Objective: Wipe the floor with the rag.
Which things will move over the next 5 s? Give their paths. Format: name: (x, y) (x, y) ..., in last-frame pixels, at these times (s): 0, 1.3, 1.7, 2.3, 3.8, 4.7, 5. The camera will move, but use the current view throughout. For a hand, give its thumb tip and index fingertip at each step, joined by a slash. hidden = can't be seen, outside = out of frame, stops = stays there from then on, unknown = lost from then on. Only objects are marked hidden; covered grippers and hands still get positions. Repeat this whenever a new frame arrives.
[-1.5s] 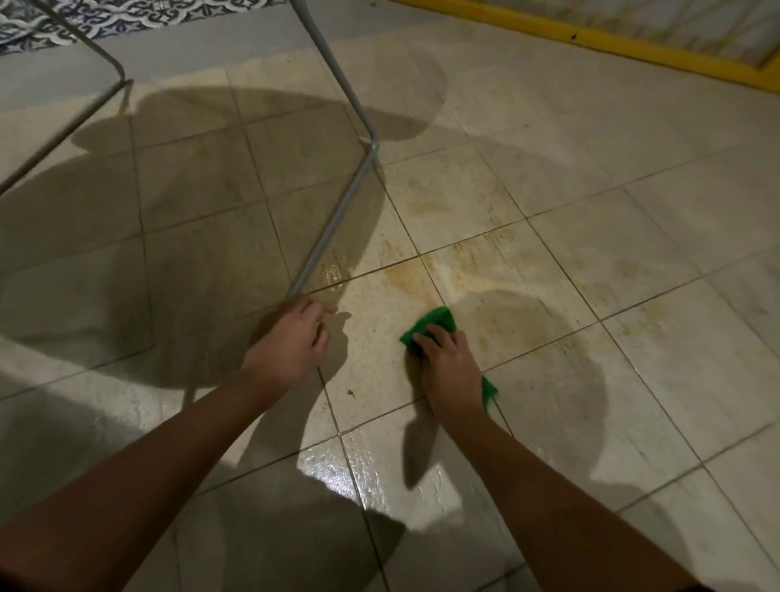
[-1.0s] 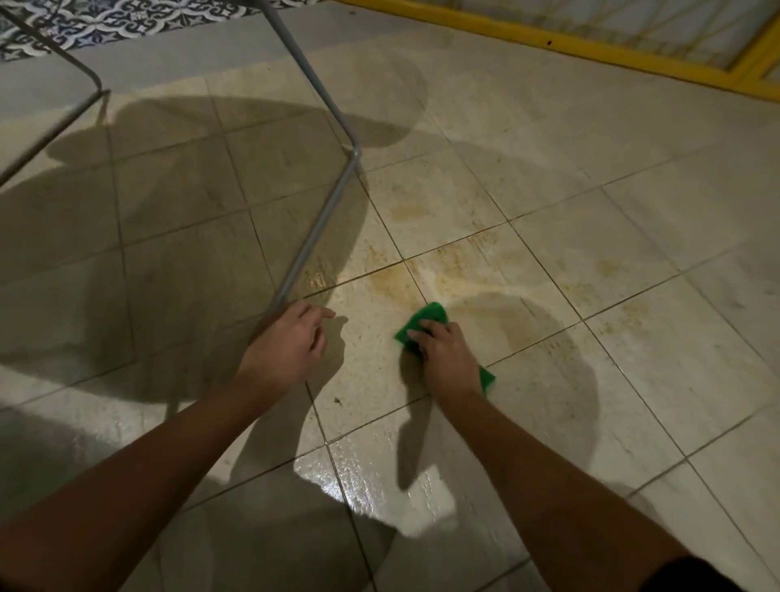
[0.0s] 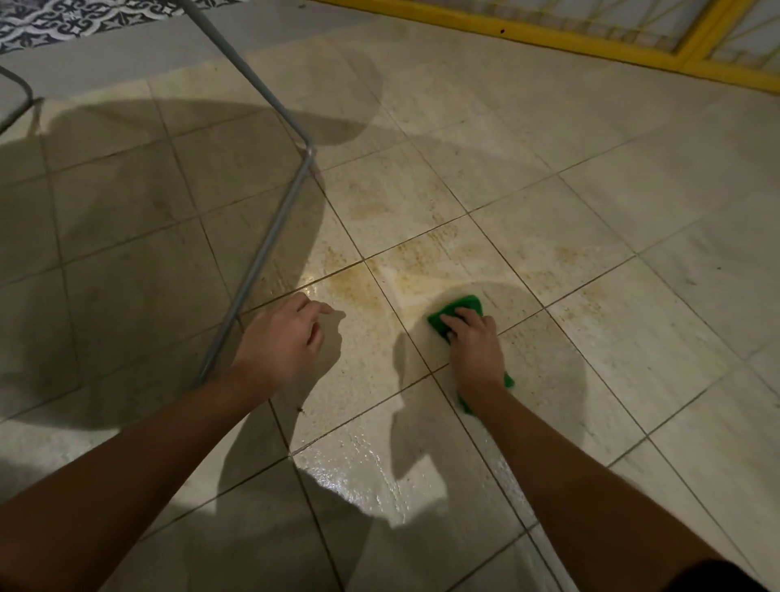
green rag: (469, 345) (464, 356) (531, 371) (534, 352) (622, 337) (594, 305) (612, 286)
left hand: (318, 324)/(330, 305) (374, 312)/(383, 297) (407, 288)/(416, 273) (430, 244)/(428, 226) (486, 284)/(486, 269) (496, 274)/(494, 258) (486, 277)/(483, 259)
right hand: (457, 331)/(446, 308) (458, 364)/(434, 326) (530, 373)/(516, 330) (562, 380)/(518, 357) (620, 372)/(603, 337) (575, 310)/(560, 280) (612, 300)/(589, 273)

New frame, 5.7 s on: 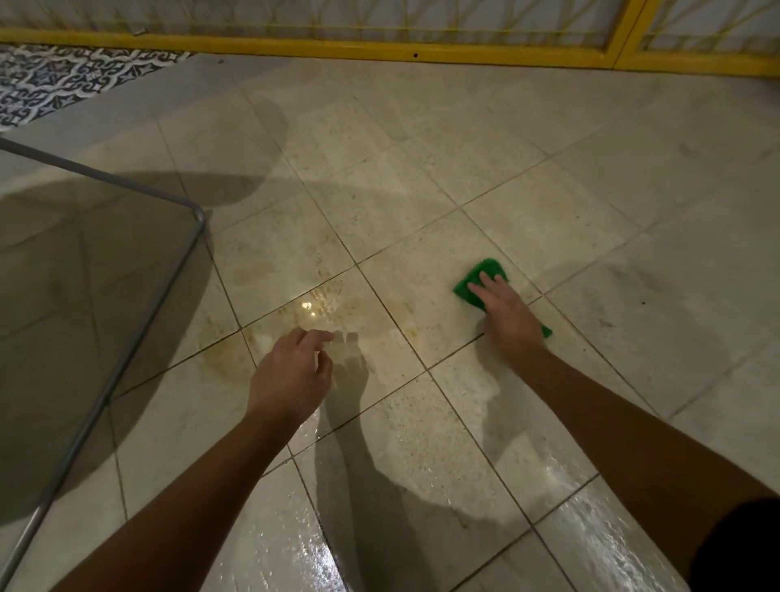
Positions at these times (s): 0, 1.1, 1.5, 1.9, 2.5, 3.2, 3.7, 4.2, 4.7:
green rag: (498, 302) (435, 354) (413, 329) (425, 335) (387, 376) (302, 437) (287, 412) (300, 389) (255, 392)
left hand: (325, 347)/(331, 326) (272, 337)/(284, 312) (219, 347)/(237, 321) (219, 340)/(233, 317) (184, 369)/(199, 347) (143, 397)/(162, 373) (106, 404)/(124, 382) (102, 404)/(118, 382) (87, 393)/(101, 372)
right hand: (500, 309)/(473, 274) (449, 376)/(413, 356) (420, 326)/(381, 297) (421, 336)/(396, 312) (373, 370)/(359, 336) (294, 449)/(262, 410) (276, 417)/(261, 374) (293, 396)/(270, 358) (259, 414)/(231, 394)

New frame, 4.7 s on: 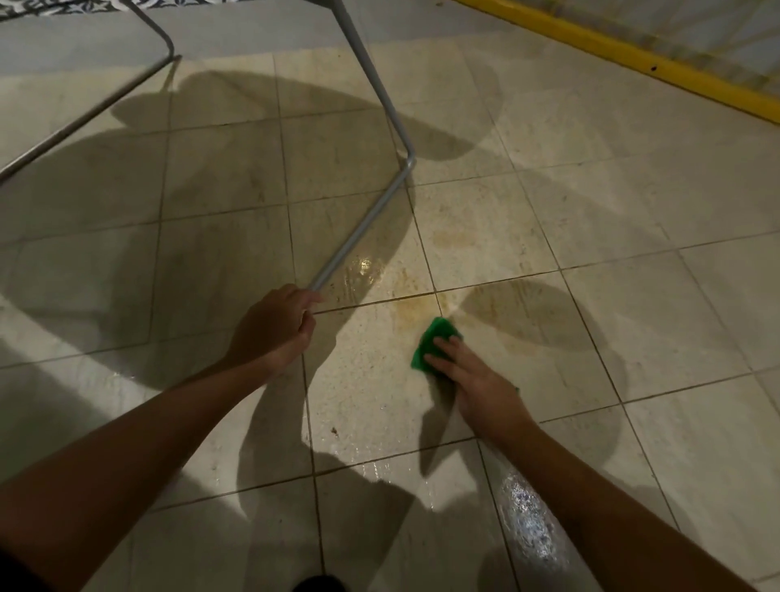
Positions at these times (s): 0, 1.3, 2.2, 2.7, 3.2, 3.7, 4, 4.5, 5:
green rag: (453, 361) (417, 296) (379, 357) (441, 382) (498, 399) (571, 364) (572, 373) (535, 343) (528, 330)
left hand: (314, 306)/(321, 288) (298, 287)/(306, 273) (280, 283)/(288, 269) (340, 285)/(351, 270) (396, 282)/(407, 267) (421, 271)/(432, 259) (431, 271)/(442, 260) (438, 264)/(450, 252) (439, 262)/(450, 249)
right hand: (451, 383)/(428, 354) (406, 297)/(388, 267) (376, 367)/(336, 352) (429, 388)/(397, 363) (461, 439)/(448, 391) (562, 359)/(555, 318) (575, 405)/(550, 365) (527, 359)/(508, 324) (515, 330)/(501, 298)

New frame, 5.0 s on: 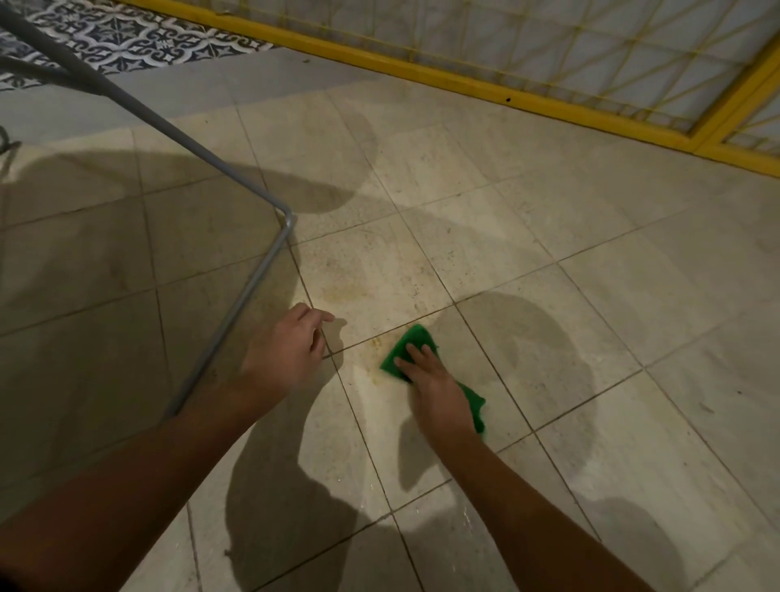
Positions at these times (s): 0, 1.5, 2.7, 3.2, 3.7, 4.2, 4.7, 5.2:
green rag: (430, 376) (467, 377) (405, 353) (384, 377) (374, 362) (391, 295) (390, 291) (329, 320)
left hand: (319, 328)/(332, 310) (350, 329)/(360, 319) (292, 316)/(304, 303) (274, 326)/(287, 312) (271, 321)/(282, 306) (251, 307)/(260, 290) (239, 303)/(250, 288) (233, 298)/(241, 283)
right hand: (417, 379)/(398, 348) (471, 391)/(445, 362) (403, 364)/(378, 348) (381, 400)/(350, 379) (369, 375)/(342, 349) (384, 290)/(370, 262) (383, 283)/(368, 266) (330, 330)/(303, 314)

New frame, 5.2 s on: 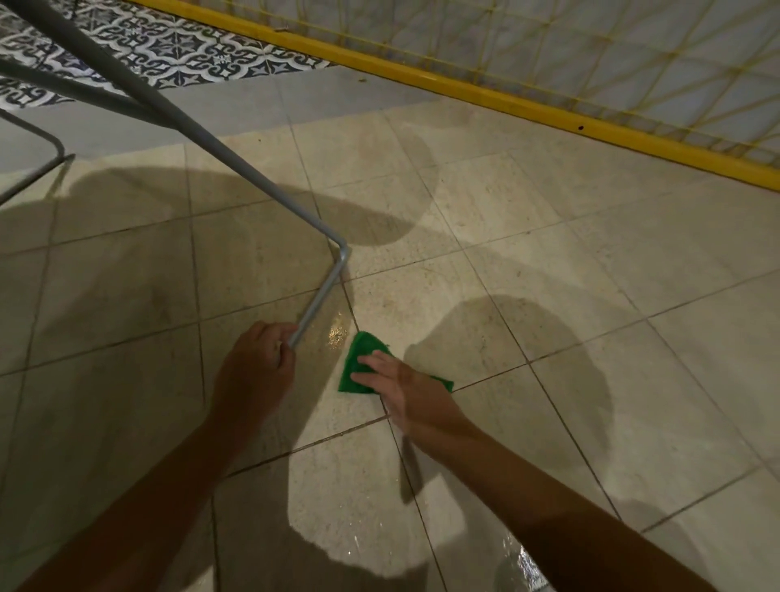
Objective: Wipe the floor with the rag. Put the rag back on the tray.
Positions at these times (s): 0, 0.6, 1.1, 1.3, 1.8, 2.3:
green rag: (385, 372) (353, 350) (402, 452) (441, 467) outside hidden
left hand: (283, 343)/(292, 325) (264, 348)/(279, 327) (266, 367)/(278, 343) (274, 393)/(290, 363) (377, 567)/(399, 448) unknown
right hand: (387, 384)/(357, 364) (346, 352)/(318, 328) (399, 465)/(355, 437) (440, 477)/(402, 442) (647, 544)/(589, 465) unknown

